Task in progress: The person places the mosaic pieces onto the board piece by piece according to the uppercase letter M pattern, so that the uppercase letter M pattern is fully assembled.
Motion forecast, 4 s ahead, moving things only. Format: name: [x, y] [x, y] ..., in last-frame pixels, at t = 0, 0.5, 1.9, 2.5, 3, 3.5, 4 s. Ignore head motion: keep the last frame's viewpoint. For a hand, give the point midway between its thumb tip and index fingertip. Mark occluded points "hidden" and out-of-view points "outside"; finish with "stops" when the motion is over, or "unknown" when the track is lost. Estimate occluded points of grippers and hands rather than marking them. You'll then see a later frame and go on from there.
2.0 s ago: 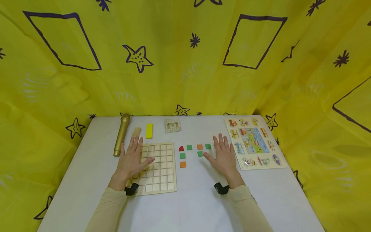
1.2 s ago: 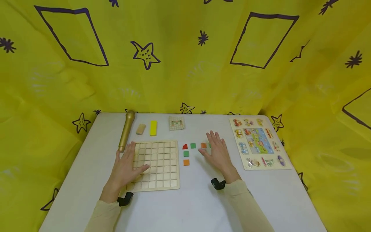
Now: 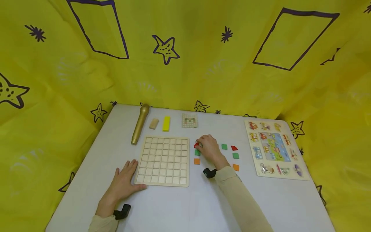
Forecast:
red quarter-circle mosaic piece: [197, 145] [197, 145] [180, 143] [166, 146] [154, 150] stops
right hand: [199, 144] [199, 145] [182, 144] [167, 147] [156, 150] stops

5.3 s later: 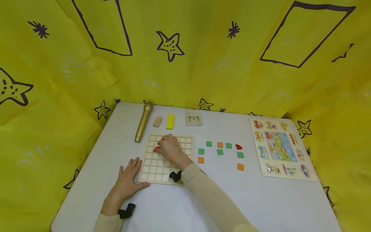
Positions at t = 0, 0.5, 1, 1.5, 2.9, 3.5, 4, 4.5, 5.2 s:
green square mosaic piece: [209, 144] [209, 144] [209, 144] [209, 144] [201, 146] stops
right hand: [160, 147] [186, 137] [207, 138] [211, 144] [209, 141] [206, 143] [203, 146] stops

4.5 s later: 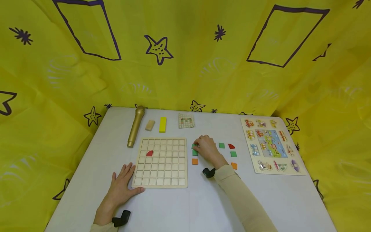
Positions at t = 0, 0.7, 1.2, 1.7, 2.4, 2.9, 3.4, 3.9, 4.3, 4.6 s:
green square mosaic piece: [194, 146] [194, 146] [192, 145] [182, 143] [161, 150] [157, 153] stops
right hand: [196, 146] [196, 147] [194, 145] [183, 144] [162, 151] [158, 154] [157, 154] [157, 154] [157, 154] [168, 150]

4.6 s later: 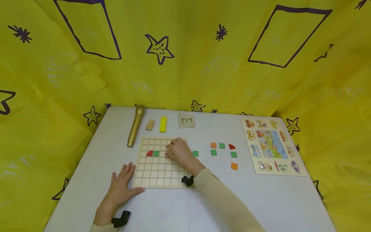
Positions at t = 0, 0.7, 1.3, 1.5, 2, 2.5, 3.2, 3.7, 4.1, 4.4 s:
orange square mosaic piece: [213, 145] [213, 145] [214, 145] [214, 145] [214, 145] [214, 144] [197, 141] [185, 143] [173, 148] [167, 152]
right hand: [168, 150] [206, 143] [217, 145] [217, 145] [216, 145] [215, 145] [199, 141] [186, 144] [174, 149] [168, 152]

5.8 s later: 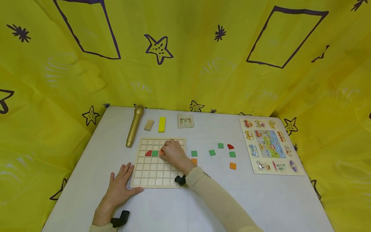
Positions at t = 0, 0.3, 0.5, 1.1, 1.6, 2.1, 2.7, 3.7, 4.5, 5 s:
green square mosaic piece: [221, 146] [221, 146] [221, 146] [221, 146] hidden hidden [221, 146] [216, 141] [195, 143] [183, 144]
right hand: [163, 153] [163, 153] [164, 153] [175, 147] [201, 142] [221, 143] [223, 146] [219, 142] [198, 144] [185, 146]

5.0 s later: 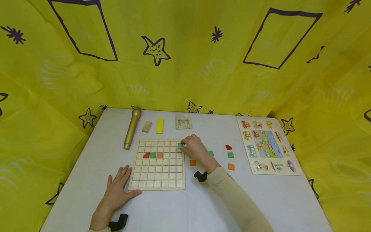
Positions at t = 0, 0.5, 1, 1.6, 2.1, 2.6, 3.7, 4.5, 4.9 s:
green square mosaic piece: [181, 146] [171, 151] [168, 155] stops
right hand: [183, 147] [173, 151] [170, 155] [168, 157] [168, 156] [168, 157] [185, 150] [224, 143] [233, 144]

